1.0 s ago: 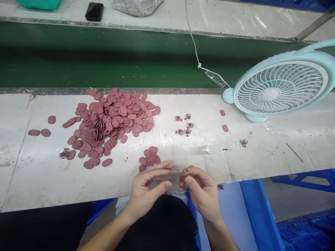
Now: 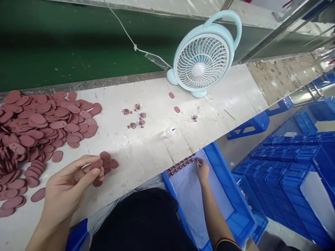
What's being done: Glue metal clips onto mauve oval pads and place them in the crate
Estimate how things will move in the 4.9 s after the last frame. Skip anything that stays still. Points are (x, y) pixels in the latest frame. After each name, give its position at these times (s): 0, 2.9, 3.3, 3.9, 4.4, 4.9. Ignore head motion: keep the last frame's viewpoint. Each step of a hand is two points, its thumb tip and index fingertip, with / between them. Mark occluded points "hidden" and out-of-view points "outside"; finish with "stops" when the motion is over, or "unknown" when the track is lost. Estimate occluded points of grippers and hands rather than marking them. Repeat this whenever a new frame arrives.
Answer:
clear glue bottle: (167, 133) (172, 177) (175, 175) (176, 133) stops
mauve oval pad: (97, 166) (123, 183) (123, 182) (109, 179) (94, 185) (98, 187)
small metal clip: (132, 125) (132, 125) (132, 125) (132, 125) (135, 135) (137, 145)
left hand: (95, 169)/(95, 158) (119, 186)/(123, 175) (120, 186)/(122, 174) (104, 182)/(107, 173) (88, 187)/(93, 176) (92, 188)/(98, 177)
right hand: (198, 158)/(199, 157) (146, 186)/(143, 169) (148, 182)/(145, 167) (169, 129)/(158, 124) (127, 140)/(129, 123) (135, 146)/(132, 144)

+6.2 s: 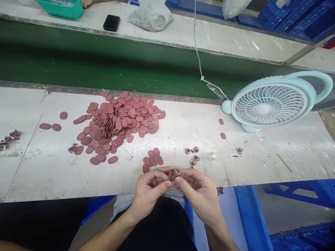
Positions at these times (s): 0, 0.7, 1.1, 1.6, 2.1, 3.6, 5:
mauve oval pad: (172, 176) (173, 177) (175, 179) (185, 174) (255, 198) hidden hidden
mauve oval pad: hidden hidden hidden hidden hidden (158, 174) (178, 182)
small metal clip: (176, 174) (177, 175) (178, 176) (187, 171) (257, 198) hidden hidden
left hand: (170, 181)/(168, 181) (171, 183)/(170, 184) (171, 184)/(171, 185) (177, 181)/(176, 174) (160, 161)/(161, 159) (156, 170)/(160, 167) (175, 184)/(179, 176)
right hand: (177, 179)/(175, 175) (177, 183)/(175, 177) (178, 183)/(177, 178) (190, 177)/(188, 171) (258, 199)/(257, 197) (262, 194)/(258, 191) unknown

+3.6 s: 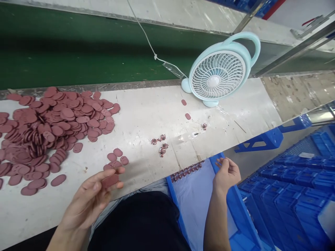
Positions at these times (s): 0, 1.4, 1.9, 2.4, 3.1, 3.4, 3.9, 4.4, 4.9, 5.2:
clear glue bottle: (186, 137) hidden (176, 180) (178, 180) (187, 139) stops
mauve oval pad: (110, 181) (132, 183) (131, 183) (133, 183) (125, 176) (124, 178) (133, 178) (130, 173) (124, 172) (124, 174)
small metal clip: (162, 151) (162, 151) (162, 151) (162, 151) (162, 151) (162, 150) (149, 176) (135, 173) (149, 167) (151, 166)
left hand: (105, 177)/(114, 171) (128, 186)/(133, 175) (127, 185)/(133, 175) (129, 186)/(134, 176) (119, 179)/(123, 170) (119, 180)/(125, 171) (131, 182)/(133, 172) (130, 175)/(128, 168) (123, 176)/(121, 169) (123, 178)/(121, 172)

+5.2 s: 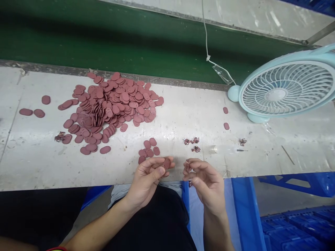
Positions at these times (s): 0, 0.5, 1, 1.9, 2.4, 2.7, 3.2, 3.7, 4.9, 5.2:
clear glue bottle: (223, 149) (223, 149) (223, 149) (223, 149) (223, 149) (223, 149) (223, 149) (223, 149) (220, 181) (220, 182)
mauve oval pad: (166, 165) (170, 170) (172, 173) (175, 171) (224, 178) (246, 196) (231, 181) hidden hidden hidden
mauve oval pad: hidden hidden hidden hidden hidden hidden (154, 165) (161, 164) (174, 175) (173, 175)
small metal clip: (187, 166) (186, 175) (179, 173) (178, 168) (227, 181) (249, 198) (233, 183) hidden hidden hidden
left hand: (165, 169)/(163, 162) (170, 176)/(167, 169) (172, 180)/(169, 178) (170, 174)/(172, 173) (162, 162)/(166, 154) (159, 158)/(163, 149) (163, 169)/(163, 168) (154, 166)/(160, 158) (172, 176)/(176, 167) (171, 175)/(175, 166)
right hand: (190, 174)/(192, 168) (186, 179)/(186, 173) (179, 179)/(177, 173) (179, 171)/(179, 168) (231, 183)/(232, 178) (248, 193)/(248, 193) (230, 179)/(232, 178) unknown

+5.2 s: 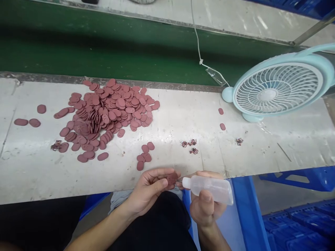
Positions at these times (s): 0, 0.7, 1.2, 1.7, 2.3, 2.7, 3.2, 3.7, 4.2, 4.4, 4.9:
clear glue bottle: (217, 183) (218, 186) (218, 188) (225, 152) stops
mauve oval pad: (172, 179) (172, 180) (173, 181) (166, 175) (166, 176) (170, 179) (168, 179) (171, 179) (173, 178) (177, 173) (246, 196)
small metal clip: (194, 151) (194, 151) (194, 151) (194, 151) (195, 160) (180, 178) (174, 178) (175, 177) (176, 175) (180, 171) (244, 198)
left hand: (169, 180)/(173, 170) (169, 180)/(174, 172) (169, 182)/(175, 173) (162, 175)/(167, 168) (164, 177)/(168, 169) (169, 184)/(170, 175) (167, 184)/(166, 178) (167, 183)/(169, 184) (169, 181)/(170, 183) (173, 178)/(174, 177) (154, 151)/(156, 146)

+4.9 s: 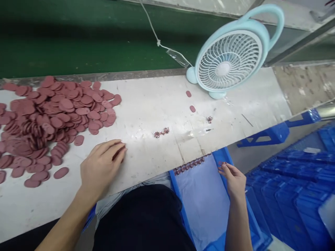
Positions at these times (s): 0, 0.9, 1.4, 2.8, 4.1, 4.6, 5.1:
clear glue bottle: (197, 133) (197, 133) (197, 133) (179, 174) (191, 139) (177, 186) hidden
mauve oval pad: (222, 166) (209, 162) hidden hidden hidden hidden hidden
mauve oval pad: hidden (115, 158) (119, 166) (136, 177) (126, 175) (131, 180) (130, 179)
small metal clip: (221, 168) (210, 161) hidden hidden hidden hidden hidden
left hand: (123, 150)/(125, 144) (115, 159)/(114, 154) (114, 165)/(119, 158) (132, 177)/(139, 167) (122, 176)/(128, 165) (127, 183)/(132, 171) (126, 183)/(130, 171)
right hand: (222, 164)/(222, 163) (208, 157)/(209, 156) (219, 147)/(200, 144) (164, 180)/(162, 164) (196, 133)/(185, 132) (160, 198)/(160, 172) unknown

